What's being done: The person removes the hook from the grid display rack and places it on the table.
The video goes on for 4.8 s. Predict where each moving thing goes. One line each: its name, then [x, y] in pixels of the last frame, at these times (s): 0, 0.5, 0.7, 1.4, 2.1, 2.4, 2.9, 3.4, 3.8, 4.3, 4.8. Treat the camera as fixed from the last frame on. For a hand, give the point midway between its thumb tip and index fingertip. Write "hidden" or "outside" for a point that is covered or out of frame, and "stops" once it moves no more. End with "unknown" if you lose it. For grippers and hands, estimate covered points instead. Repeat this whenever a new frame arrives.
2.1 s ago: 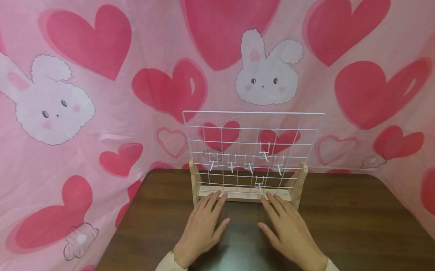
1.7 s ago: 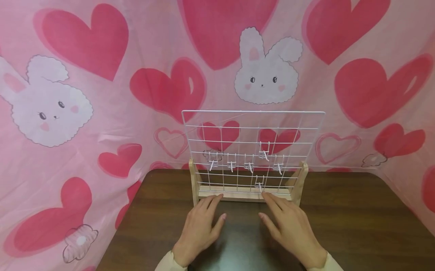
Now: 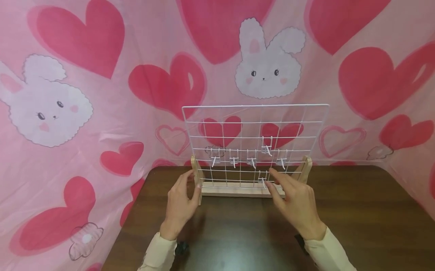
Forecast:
left hand: [195, 179] [189, 171] [189, 169] [190, 161] [193, 155] stops
right hand: [269, 177] [274, 174] [275, 170] [275, 161] [271, 157] [271, 154] stops

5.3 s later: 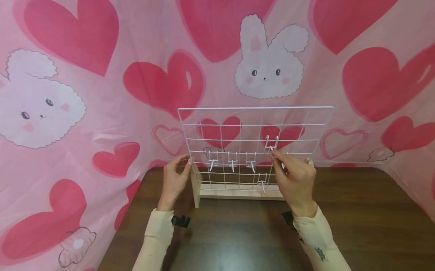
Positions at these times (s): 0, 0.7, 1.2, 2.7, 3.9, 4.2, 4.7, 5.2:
white wire hook: [271, 146] [270, 152] [269, 160] [259, 180] [247, 186] [245, 188] [241, 192] [239, 194]
right hand: [273, 155] [272, 161] [271, 168] [259, 188] [249, 194] [248, 196] [244, 200] [242, 203]

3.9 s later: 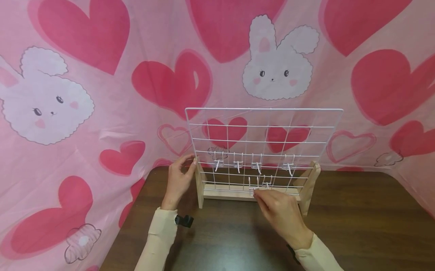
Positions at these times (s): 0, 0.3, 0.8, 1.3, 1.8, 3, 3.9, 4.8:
white wire hook: [254, 187] [250, 190] [246, 193] [244, 195] [238, 201] [226, 207] [222, 216] [223, 218]
right hand: [255, 196] [253, 197] [250, 202] [247, 204] [242, 210] [229, 218] [227, 225] [228, 227]

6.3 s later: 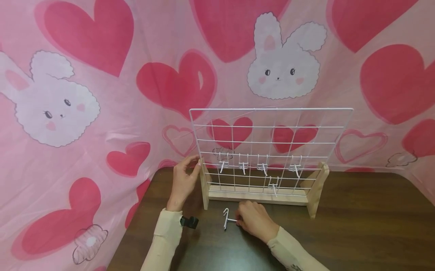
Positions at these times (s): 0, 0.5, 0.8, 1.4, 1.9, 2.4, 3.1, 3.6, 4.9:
right hand: [238, 226] [240, 225] [239, 226] [234, 222] [229, 215] [224, 208] [221, 199] [218, 190] [216, 173]

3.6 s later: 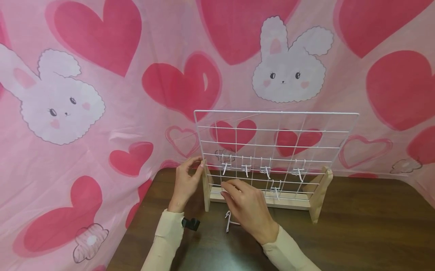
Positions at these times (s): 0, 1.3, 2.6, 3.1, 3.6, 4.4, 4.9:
white wire hook: [226, 165] [226, 165] [227, 164] [227, 163] [228, 160] [226, 168] [230, 176]
right hand: [221, 191] [219, 175] [223, 173] [224, 171] [225, 170] [223, 180] [229, 188]

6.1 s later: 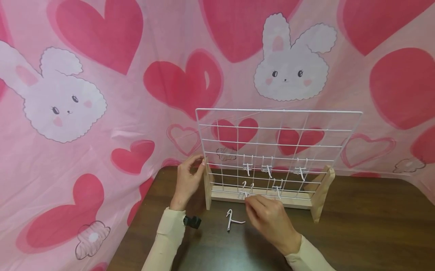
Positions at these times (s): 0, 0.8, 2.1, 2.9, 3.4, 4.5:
white wire hook: [246, 192] [251, 194] [250, 211] [250, 217] [250, 220] [253, 221]
right hand: [247, 206] [255, 209] [260, 220] [259, 223] [262, 225] [263, 226]

